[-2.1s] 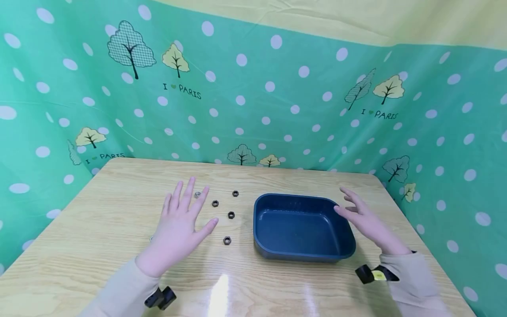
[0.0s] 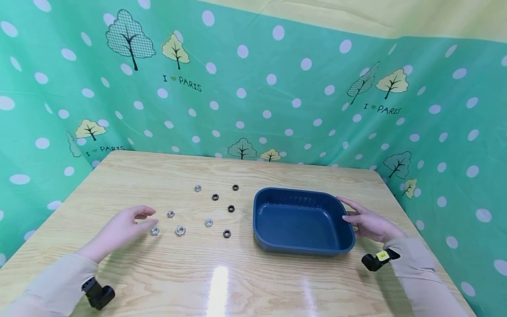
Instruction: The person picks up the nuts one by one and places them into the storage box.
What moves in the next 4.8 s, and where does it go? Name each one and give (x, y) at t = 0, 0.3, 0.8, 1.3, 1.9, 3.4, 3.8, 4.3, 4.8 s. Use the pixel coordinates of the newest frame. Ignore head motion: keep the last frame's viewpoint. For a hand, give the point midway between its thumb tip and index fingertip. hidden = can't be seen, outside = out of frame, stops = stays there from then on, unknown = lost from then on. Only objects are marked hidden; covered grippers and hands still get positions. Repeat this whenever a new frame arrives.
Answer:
silver hex nut: (154, 232) (154, 232) (154, 232) (155, 232) (155, 231) (154, 231) (154, 227) (160, 223) (170, 217)
left hand: (151, 218) (152, 224) (153, 234) (153, 237) (152, 237) (148, 236) (149, 233) (155, 228) (164, 222)

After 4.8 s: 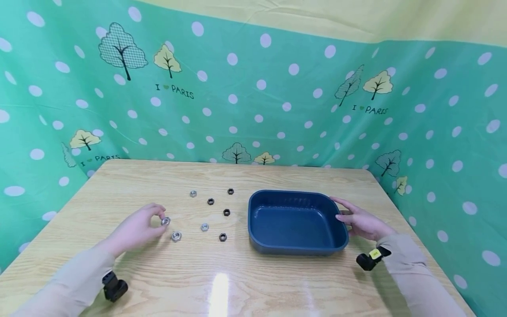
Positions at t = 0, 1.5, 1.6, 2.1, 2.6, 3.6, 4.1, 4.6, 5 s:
silver hex nut: (166, 222) (229, 194) (233, 193) (255, 186) (278, 185) (300, 198) (307, 206) (308, 213) (309, 217)
left hand: (160, 227) (224, 199) (229, 197) (250, 189) (276, 187) (298, 202) (305, 209) (306, 217) (307, 221)

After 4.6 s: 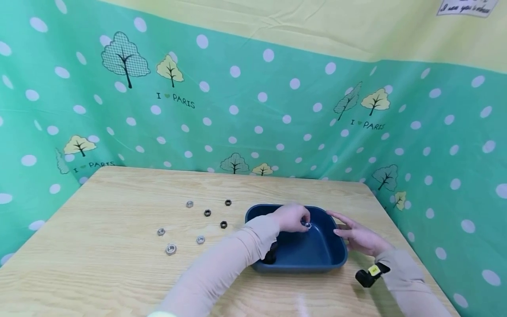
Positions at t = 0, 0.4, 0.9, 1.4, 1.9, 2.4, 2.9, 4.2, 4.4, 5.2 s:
left hand: (305, 229) (306, 233) (301, 236) (301, 237) (304, 234) (310, 229) (307, 222) (270, 221) (263, 221) (228, 222)

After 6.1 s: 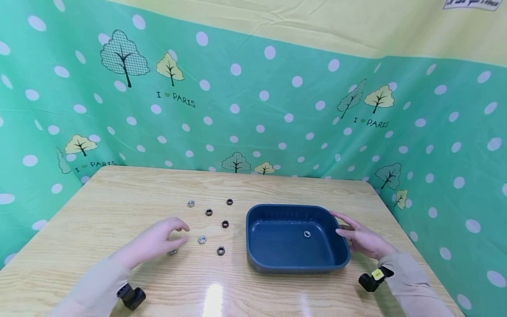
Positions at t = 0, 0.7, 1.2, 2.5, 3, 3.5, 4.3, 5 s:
large silver hex nut: (173, 251) (173, 251) (172, 249) (173, 249) (173, 250) (172, 249) (181, 239) (196, 232)
left hand: (184, 237) (175, 251) (174, 257) (168, 256) (169, 256) (169, 255) (177, 245) (191, 238)

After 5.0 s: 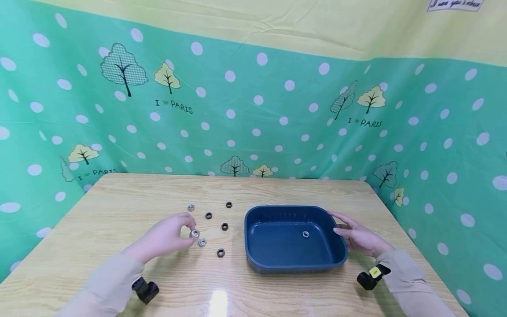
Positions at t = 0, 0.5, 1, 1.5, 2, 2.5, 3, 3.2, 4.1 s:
large silver hex nut: (195, 233) (210, 226) (227, 219) (237, 215) (251, 210) (269, 206) (277, 203) (281, 201) (290, 207)
left hand: (190, 239) (205, 231) (222, 224) (234, 218) (248, 213) (267, 208) (275, 207) (278, 205) (287, 210)

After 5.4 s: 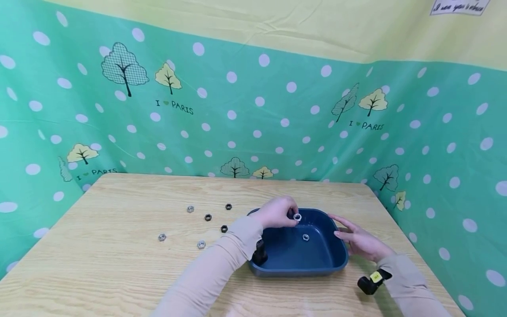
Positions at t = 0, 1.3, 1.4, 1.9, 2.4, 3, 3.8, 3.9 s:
large silver hex nut: (297, 217) (290, 238) stops
left hand: (295, 221) (286, 240) (285, 240) (284, 240) (288, 240) (294, 235) (294, 227) (293, 226)

